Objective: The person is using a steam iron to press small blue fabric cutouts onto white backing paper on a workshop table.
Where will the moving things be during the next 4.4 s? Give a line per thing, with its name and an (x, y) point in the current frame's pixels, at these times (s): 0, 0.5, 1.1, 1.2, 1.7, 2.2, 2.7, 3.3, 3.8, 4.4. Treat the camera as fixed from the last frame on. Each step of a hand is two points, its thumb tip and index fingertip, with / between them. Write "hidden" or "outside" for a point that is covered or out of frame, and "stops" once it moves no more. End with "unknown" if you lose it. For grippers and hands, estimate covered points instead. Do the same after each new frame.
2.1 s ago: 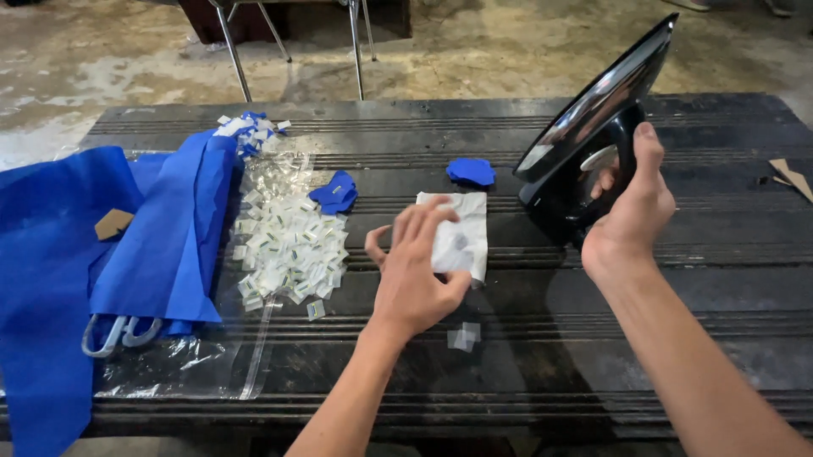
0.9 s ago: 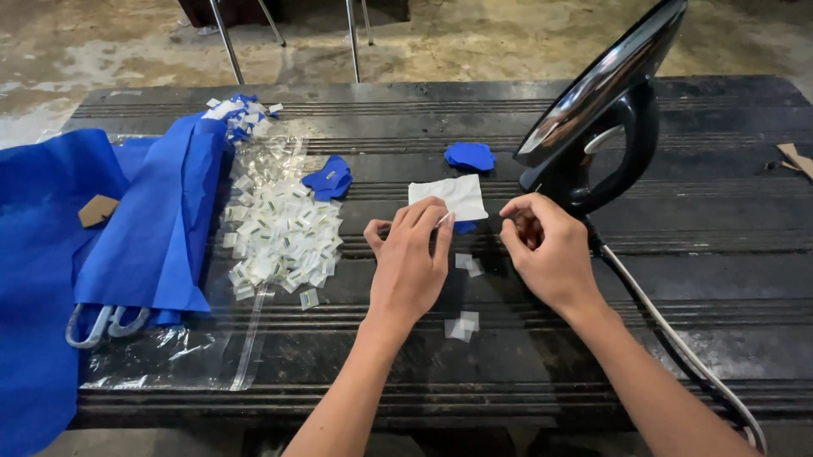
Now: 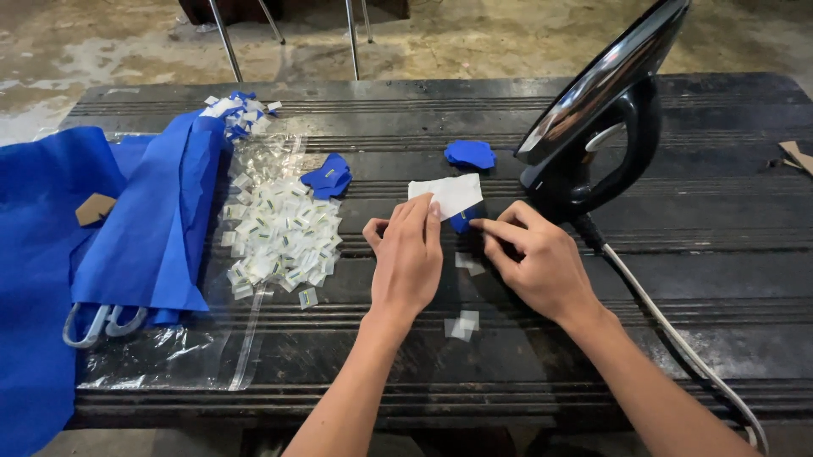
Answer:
white paper sheet: (446, 198) (396, 203) (386, 204) (385, 204) (385, 204) (385, 204) (385, 204) (385, 204) (385, 204) (402, 188)
blue fabric cutout: (462, 220) (464, 224) (463, 222) (465, 212) (452, 208) (458, 215) (455, 215) (330, 153) (317, 169) hidden
left hand: (436, 206)/(442, 202) (423, 215)/(413, 222) (411, 218)/(411, 196) (430, 215)/(430, 193) (442, 221)/(438, 189) (448, 224)/(447, 193) (448, 227)/(449, 197) (319, 152)/(321, 142) (399, 184)/(401, 181) (447, 220)/(447, 207)
right hand: (484, 236)/(478, 224) (477, 236)/(478, 229) (475, 231)/(472, 217) (475, 217)/(469, 205) (458, 226)/(461, 193) (465, 221)/(465, 185) (466, 221)/(460, 186) (466, 215)/(459, 190) (466, 215)/(459, 200) (463, 210)/(459, 194)

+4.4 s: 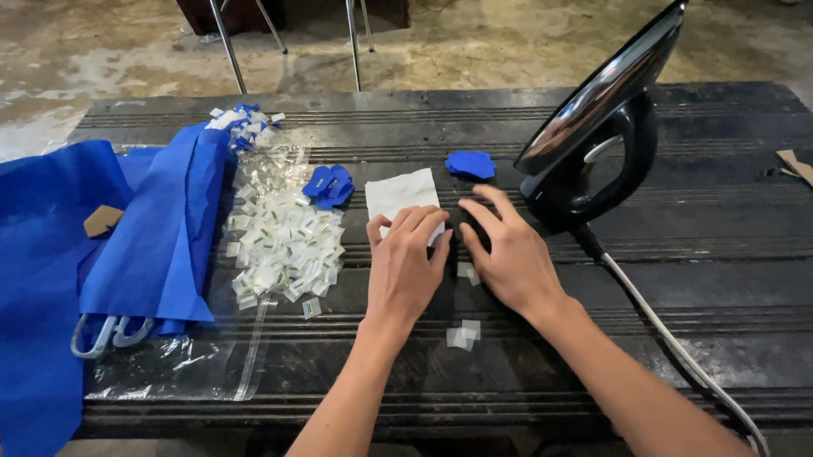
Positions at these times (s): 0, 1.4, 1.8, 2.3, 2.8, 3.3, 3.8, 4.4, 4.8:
left hand: (448, 231)/(448, 217) (433, 236)/(444, 218) (436, 237)/(461, 225) (423, 233)/(427, 217) (428, 233)/(430, 220) (417, 226)/(425, 214) (314, 230)/(308, 212) (316, 232)/(307, 213) (321, 232)/(311, 224)
right hand: (464, 221)/(460, 204) (486, 223)/(471, 220) (479, 218)/(472, 209) (477, 220)/(473, 212) (474, 225)/(473, 212) (472, 222)/(471, 212) (476, 215)/(475, 211) stops

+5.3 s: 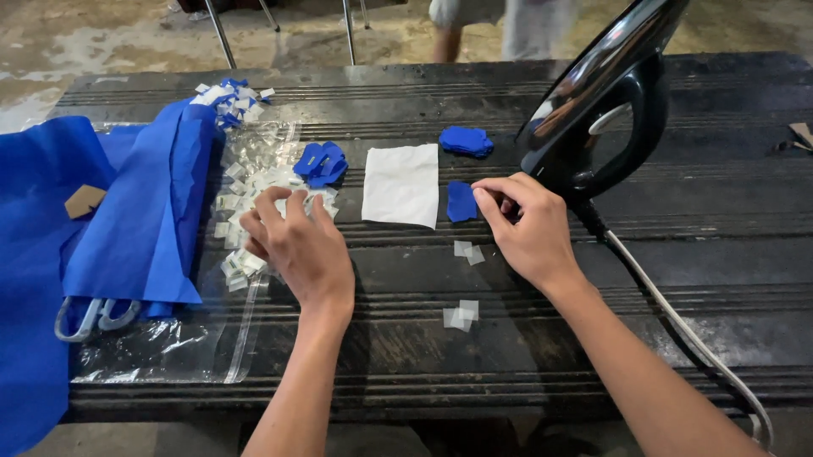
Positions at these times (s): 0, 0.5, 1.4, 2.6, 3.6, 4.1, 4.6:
left hand: (313, 206)/(305, 200) (341, 186)/(342, 179) (463, 206)/(449, 174) (460, 207)/(462, 201) (451, 214)/(450, 197) stops
right hand: (476, 191)/(474, 188) (476, 189)/(471, 189) (475, 195)/(475, 190) (459, 211)/(471, 196) (467, 201)/(465, 198) (466, 206)/(461, 198) (469, 204)/(463, 191)

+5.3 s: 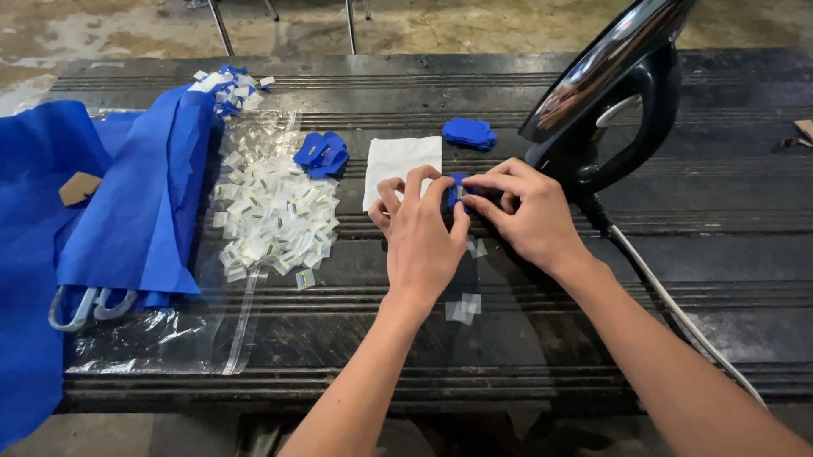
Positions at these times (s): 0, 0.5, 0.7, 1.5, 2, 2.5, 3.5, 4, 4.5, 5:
white paper sheet: (403, 173) (403, 173) (403, 173) (402, 171) (430, 147) (476, 164) (438, 163) (448, 171) (461, 183) (463, 195)
clear backing film squares: (476, 246) (476, 246) (476, 246) (476, 246) (476, 246) (476, 246) (476, 246) (473, 299) stops
left hand: (458, 208)/(451, 186) (458, 209)/(451, 187) (458, 208)/(450, 188) (432, 199)/(419, 182) (444, 181)/(440, 161) (473, 189)/(466, 160) (405, 174)/(373, 161) (418, 176)/(384, 164) (435, 182)/(404, 164) (435, 191)/(410, 172)
right hand: (468, 198)/(466, 183) (467, 197)/(467, 183) (471, 195)/(468, 180) (479, 191)/(480, 182) (487, 172)/(474, 168) (517, 161)/(500, 196) (490, 210)/(488, 224) (479, 295)/(472, 289) (491, 197)/(507, 184) (496, 200)/(497, 194)

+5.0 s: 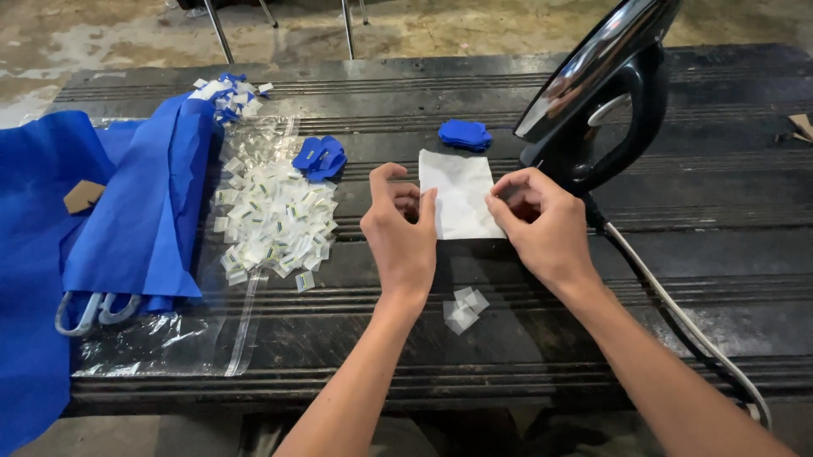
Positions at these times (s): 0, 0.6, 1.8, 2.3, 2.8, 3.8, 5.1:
black steam iron: (602, 96) (602, 96) (580, 181) (577, 202) (579, 201) (577, 198) (604, 85)
left hand: (431, 192)/(406, 174) (425, 190)/(423, 178) (422, 194)/(419, 178) (417, 195)/(418, 180) (423, 198)/(424, 187) stops
right hand: (491, 199)/(492, 193) (499, 192)/(503, 188) (530, 115)/(584, 123) (520, 162)/(573, 153) (521, 167)/(573, 153) (519, 169)/(567, 170) (672, 26)/(657, 57)

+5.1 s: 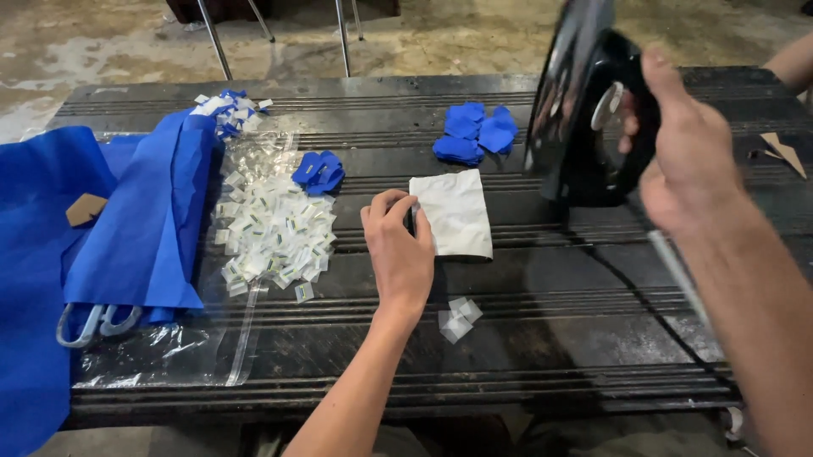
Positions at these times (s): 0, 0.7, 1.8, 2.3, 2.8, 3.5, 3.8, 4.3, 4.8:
black steam iron: (588, 108) (612, 116) stops
white paper sheet: (453, 215) (453, 215) (452, 213) (453, 204) (448, 190) (429, 173) (406, 185) (384, 188) (379, 186)
left hand: (419, 211)/(420, 202) (420, 211)/(419, 200) (478, 263)/(467, 211) (459, 236)/(456, 214) (442, 203)/(447, 202) (425, 194)/(432, 186) (432, 198)/(412, 203) (405, 199)/(377, 182) (438, 204)/(439, 174)
right hand: (648, 57)/(635, 84) (675, 103)/(648, 129) (534, 191)/(543, 186) (533, 200)/(529, 194) (495, 215)/(482, 209) (468, 217)/(473, 213) (470, 215)/(473, 220) (466, 226)/(472, 222) (471, 222)/(473, 205)

